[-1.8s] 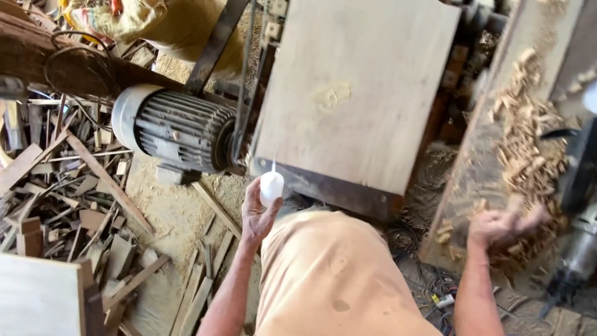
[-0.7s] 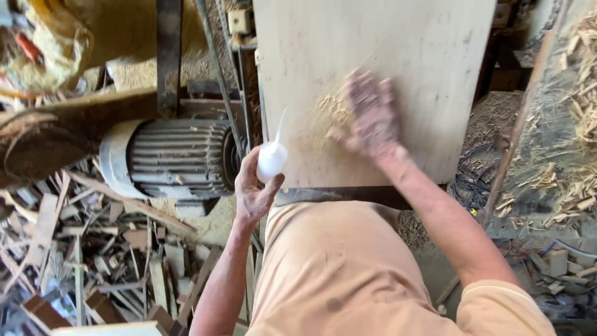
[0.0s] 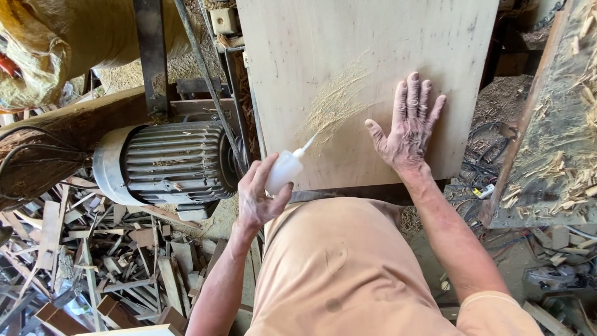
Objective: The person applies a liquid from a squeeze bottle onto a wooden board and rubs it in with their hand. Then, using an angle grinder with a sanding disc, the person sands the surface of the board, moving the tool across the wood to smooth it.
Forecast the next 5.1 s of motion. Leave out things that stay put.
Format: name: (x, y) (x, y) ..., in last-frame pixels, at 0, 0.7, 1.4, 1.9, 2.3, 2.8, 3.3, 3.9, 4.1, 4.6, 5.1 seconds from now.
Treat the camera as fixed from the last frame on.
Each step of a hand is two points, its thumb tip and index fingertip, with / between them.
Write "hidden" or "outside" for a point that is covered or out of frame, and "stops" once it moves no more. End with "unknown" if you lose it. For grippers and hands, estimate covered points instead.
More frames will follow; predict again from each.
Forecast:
white plastic squeeze bottle: (285, 171) (294, 175) (295, 173) (294, 173) (293, 173) (289, 176) (293, 173) (265, 171) (261, 170) (286, 163) (278, 169)
left hand: (290, 186)/(275, 155) (301, 186)/(287, 159) (302, 183)/(288, 156) (301, 184)/(287, 157) (301, 183)/(287, 156) (298, 186)/(283, 160) (301, 185)/(287, 157) (268, 186)/(258, 157) (263, 186)/(254, 156) (293, 180)/(283, 149) (285, 186)/(272, 156)
right hand: (363, 122)/(401, 82) (366, 118)/(401, 83) (367, 117)/(400, 83) (367, 118)/(401, 83) (367, 118)/(400, 84) (366, 117)/(400, 83) (366, 118)/(399, 83) (302, 147)/(308, 98) (306, 146)/(316, 95) (375, 116)/(412, 76) (321, 143)/(341, 91)

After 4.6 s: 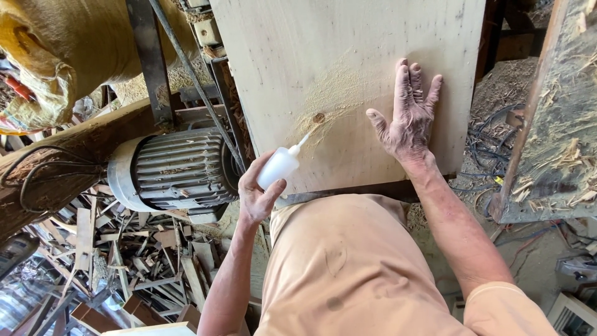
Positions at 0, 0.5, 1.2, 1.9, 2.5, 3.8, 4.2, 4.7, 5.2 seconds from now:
white plastic squeeze bottle: (278, 167) (274, 172) (259, 180) (259, 180) (274, 180) (280, 176) (230, 193) (246, 217) (284, 212)
left hand: (286, 183)/(275, 153) (281, 188)/(267, 159) (267, 200)/(249, 166) (268, 198)/(250, 165) (282, 192)/(268, 167) (286, 191)/(276, 166) (245, 205)/(222, 179) (265, 223)/(237, 203) (304, 219)/(277, 200)
right hand: (365, 114)/(401, 69) (313, 143)/(330, 90) (300, 172)/(302, 135) (315, 128)/(343, 81) (312, 153)/(320, 107) (335, 124)/(366, 83) (386, 112)/(429, 75) (299, 215)/(290, 172) (412, 181)/(447, 149)

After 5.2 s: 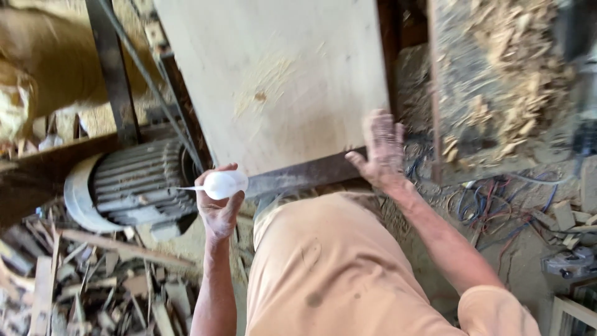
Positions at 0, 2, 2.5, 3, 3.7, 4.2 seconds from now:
white plastic squeeze bottle: (224, 183) (265, 147) (262, 156) (263, 159) (278, 166) (277, 165)
left hand: (244, 188)/(217, 171) (283, 147)/(257, 137) (278, 160)/(255, 146) (277, 165)/(256, 149) (291, 174)/(275, 154) (290, 173)/(274, 153)

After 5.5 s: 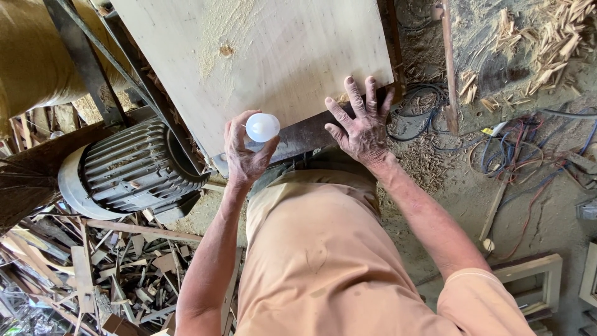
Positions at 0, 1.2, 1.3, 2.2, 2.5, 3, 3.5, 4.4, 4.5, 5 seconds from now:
white plastic squeeze bottle: (262, 128) (261, 126) (262, 127) (262, 127) (262, 127) (290, 160) (303, 158) (309, 156) (307, 157) (302, 159)
left hand: (279, 137)/(257, 114) (279, 136)/(258, 114) (278, 136)/(258, 114) (279, 136)/(256, 114) (279, 137)/(256, 113) (294, 174)/(286, 141) (316, 169)/(302, 138) (317, 167)/(306, 136) (316, 168)/(304, 137) (310, 170)/(298, 140)
right hand: (323, 124)/(324, 99) (325, 123)/(328, 99) (327, 123)/(331, 97) (327, 122)/(330, 97) (328, 121)/(332, 95) (340, 114)/(378, 79) stops

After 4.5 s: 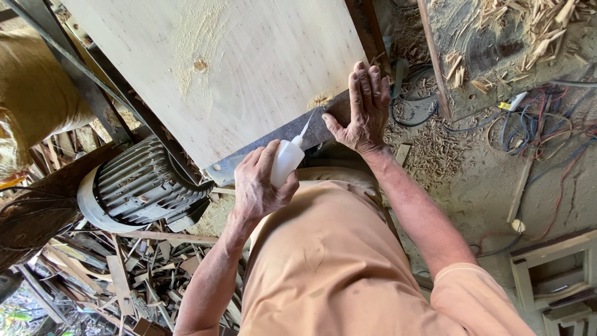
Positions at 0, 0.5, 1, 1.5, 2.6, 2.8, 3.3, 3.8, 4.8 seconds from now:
white plastic squeeze bottle: (286, 161) (282, 164) (292, 157) (279, 164) (282, 157) (277, 160) (281, 159) (275, 161) (291, 146)
left hand: (296, 172)/(281, 142) (292, 174)/(276, 145) (301, 168)/(287, 138) (288, 175)/(273, 145) (292, 168)/(278, 138) (287, 170)/(274, 140) (289, 171)/(277, 142) (283, 173)/(271, 145) (299, 159)/(280, 126)
right hand: (322, 113)/(351, 74) (321, 113)/(351, 74) (322, 113)/(350, 74) (321, 113)/(351, 74) (360, 101)/(402, 66) (364, 97)/(397, 63) (364, 94)/(394, 62) (364, 94)/(392, 61) (282, 173)/(282, 115)

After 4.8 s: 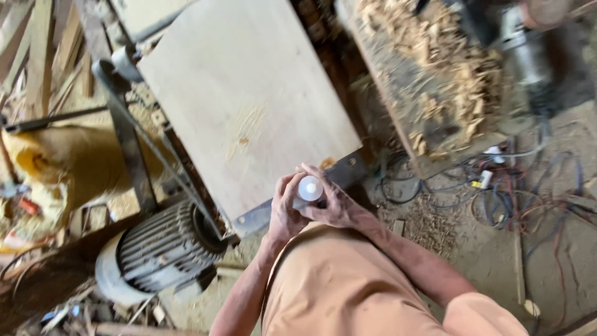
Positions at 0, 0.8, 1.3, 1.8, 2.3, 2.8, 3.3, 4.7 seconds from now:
white plastic squeeze bottle: (310, 189) outside hidden hidden hidden hidden hidden hidden
angle grinder with sanding disc: (525, 58) (525, 58) (525, 58) (524, 62) (522, 55) (496, 117) (413, 220) (282, 195)
left hand: (315, 200)/(303, 174) (280, 203)/(262, 195) (277, 207)/(263, 199) (260, 212)/(246, 207) (271, 216)/(252, 207) (322, 198)/(316, 181) (379, 275)/(397, 231) (245, 231)/(248, 219)
right hand: (303, 211)/(303, 168) outside outside (539, 61)/(538, 65) (501, 62)/(526, 48) (479, 104)/(503, 89) (458, 200)/(439, 174) (285, 218)/(299, 196)

